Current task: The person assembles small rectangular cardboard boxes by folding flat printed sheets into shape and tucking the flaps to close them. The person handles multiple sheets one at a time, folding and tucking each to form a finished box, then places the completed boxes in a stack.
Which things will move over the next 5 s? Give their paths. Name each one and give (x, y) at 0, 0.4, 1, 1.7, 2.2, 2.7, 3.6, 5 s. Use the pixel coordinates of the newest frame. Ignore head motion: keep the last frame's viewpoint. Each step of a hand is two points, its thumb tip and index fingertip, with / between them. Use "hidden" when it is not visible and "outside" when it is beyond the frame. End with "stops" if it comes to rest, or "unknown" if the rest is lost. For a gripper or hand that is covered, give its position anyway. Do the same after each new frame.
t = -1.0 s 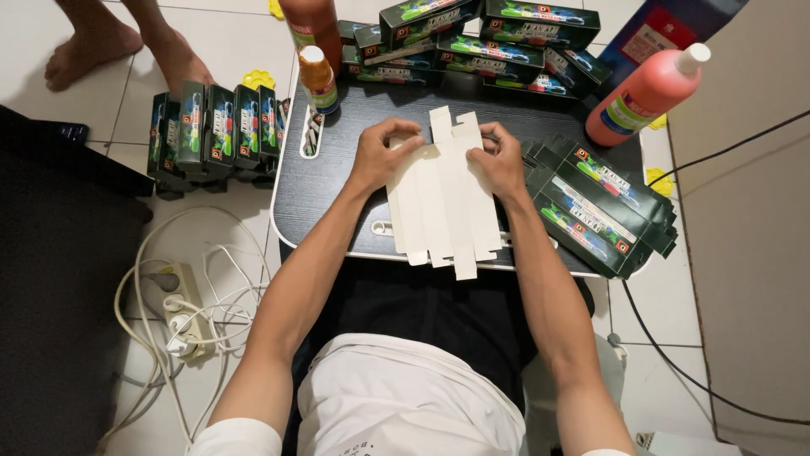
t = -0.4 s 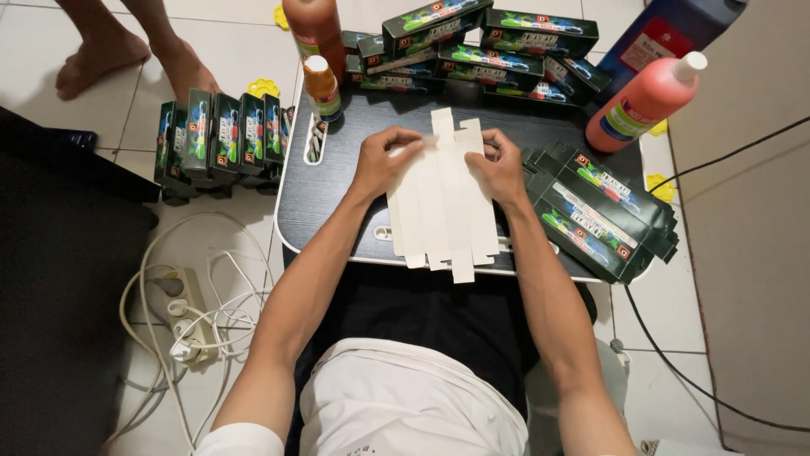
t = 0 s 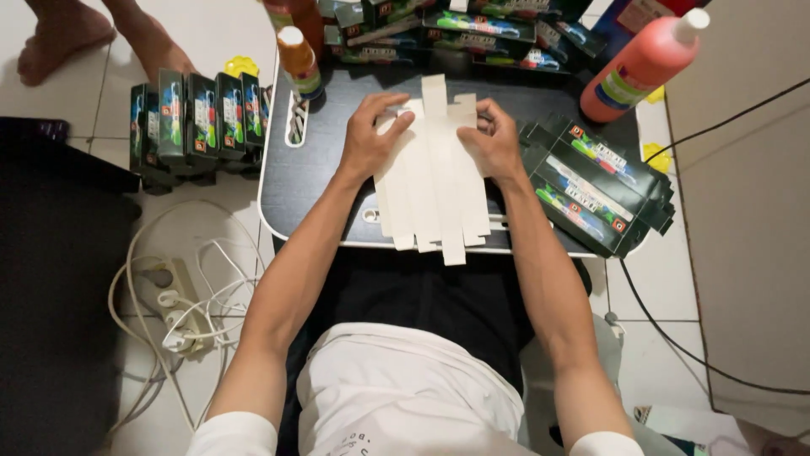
left hand: (412, 116)/(407, 102) (413, 125)/(412, 124) (417, 122)/(411, 82) (425, 110)/(431, 100) (434, 122)/(441, 113) (434, 115)/(437, 109) (439, 116)/(439, 116) (422, 126)/(401, 85)
right hand: (458, 134)/(461, 118) (461, 135)/(460, 112) (456, 128)/(458, 113) (452, 123)/(453, 114) (444, 130)/(441, 123) (437, 129)/(438, 126) (441, 131)/(442, 125) (489, 112)/(489, 104)

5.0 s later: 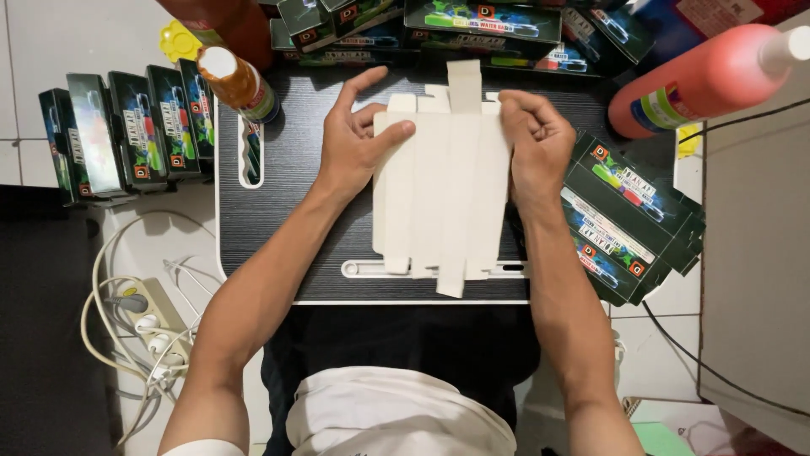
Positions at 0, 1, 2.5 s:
flat cardboard box blank with white inner side: (442, 185) (439, 197) (423, 192)
left hand: (410, 135)/(381, 72) (411, 178)/(431, 132) (390, 122)/(383, 111)
right hand: (502, 111)/(502, 98) (540, 94)/(501, 129) (476, 163)/(464, 147)

